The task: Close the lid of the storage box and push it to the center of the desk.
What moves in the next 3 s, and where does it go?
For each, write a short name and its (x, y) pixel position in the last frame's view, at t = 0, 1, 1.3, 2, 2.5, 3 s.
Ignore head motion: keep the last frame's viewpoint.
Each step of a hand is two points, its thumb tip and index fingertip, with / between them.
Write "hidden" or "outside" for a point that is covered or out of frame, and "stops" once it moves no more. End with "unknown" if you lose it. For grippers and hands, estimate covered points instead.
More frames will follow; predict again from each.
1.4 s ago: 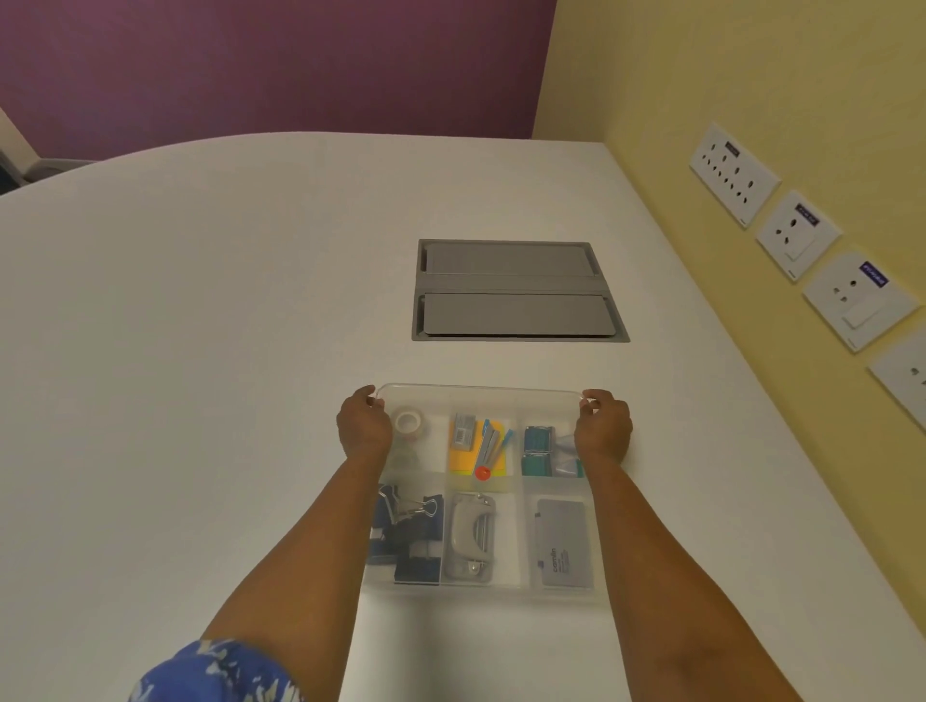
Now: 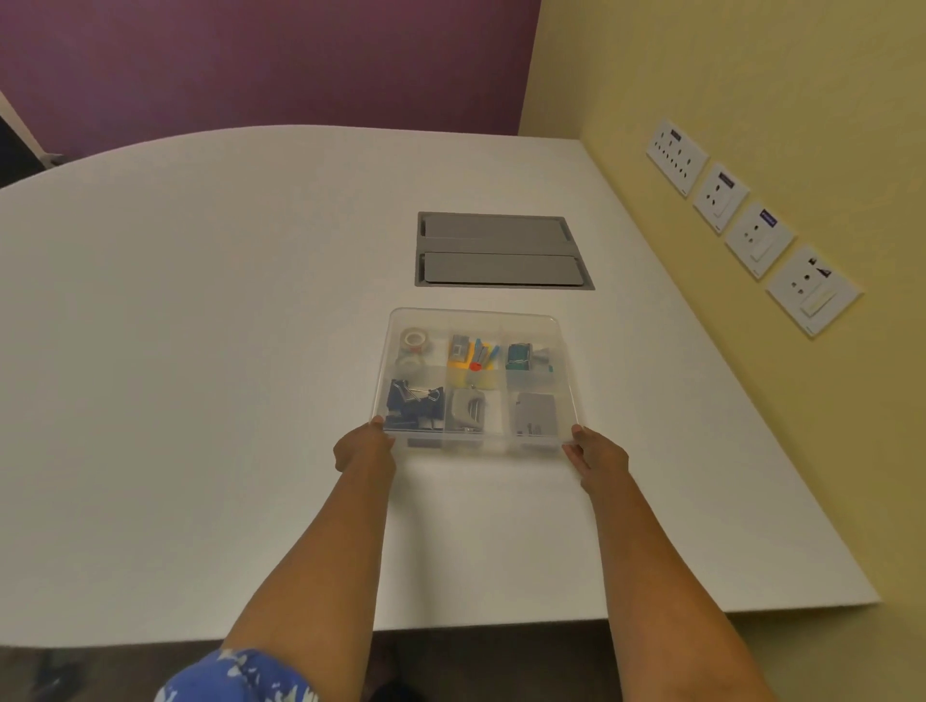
left hand: (382, 419)/(381, 426) (431, 339)/(416, 326) (438, 324)/(421, 307) (445, 332)/(422, 304) (436, 328)/(419, 301) (427, 325)/(411, 299)
right hand: (569, 429)/(570, 433) (515, 350)/(533, 325) (513, 336)/(533, 313) (505, 338)/(523, 317) (508, 336)/(524, 315) (512, 324)/(525, 306)

